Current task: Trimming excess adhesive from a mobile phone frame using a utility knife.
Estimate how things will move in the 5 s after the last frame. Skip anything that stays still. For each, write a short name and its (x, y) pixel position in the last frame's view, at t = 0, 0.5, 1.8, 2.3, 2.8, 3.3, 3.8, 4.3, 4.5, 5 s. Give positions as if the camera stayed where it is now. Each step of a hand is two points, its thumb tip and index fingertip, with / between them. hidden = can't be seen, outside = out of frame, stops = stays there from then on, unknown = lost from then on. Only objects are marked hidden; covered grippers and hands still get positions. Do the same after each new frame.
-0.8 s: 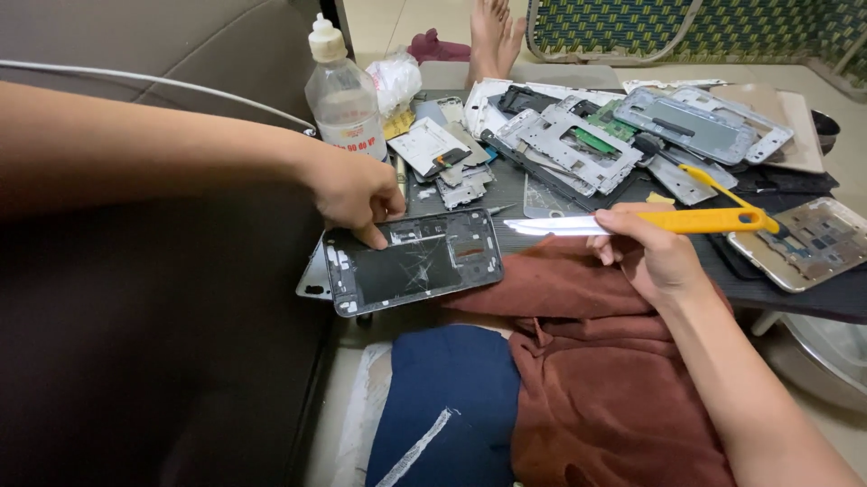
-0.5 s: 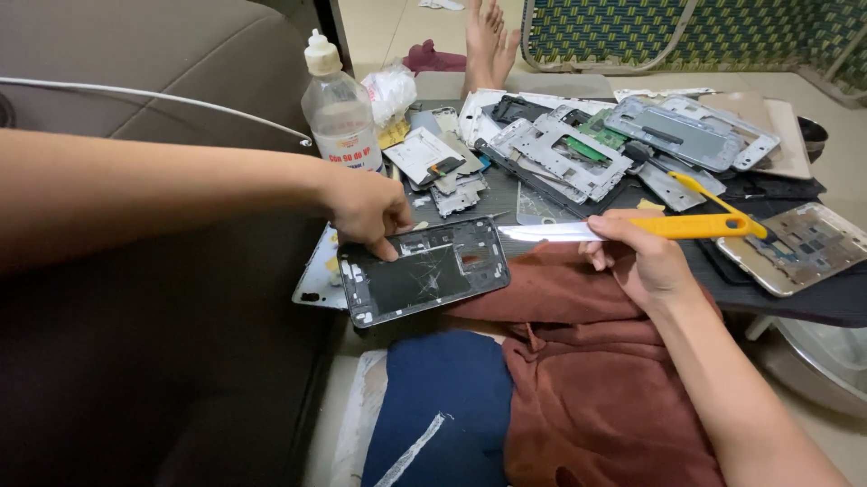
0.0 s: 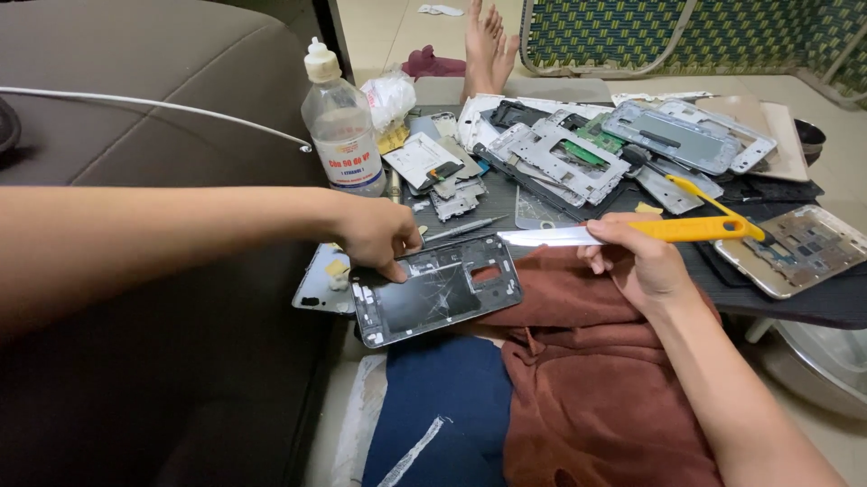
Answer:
black phone frame: (436, 289) (440, 290) (439, 294) (417, 295) (422, 283) (431, 283) (426, 279) (417, 270) (407, 258) (422, 274)
left hand: (398, 278)/(396, 265) (404, 287)/(402, 272) (400, 287)/(390, 278) (384, 279)/(385, 271) (388, 267)/(391, 259) (396, 276)/(400, 265) (394, 265)/(395, 258) (386, 252)/(387, 253) (377, 240)/(377, 239) (389, 255)/(390, 254)
right hand: (595, 223)/(591, 245) (573, 232)/(576, 254) (585, 227)/(584, 253) (588, 227)/(588, 249) (593, 226)/(592, 248) (595, 224)/(594, 245) (594, 223)/(593, 244) (577, 232)/(579, 257) (582, 231)/(582, 255) (590, 226)/(587, 253)

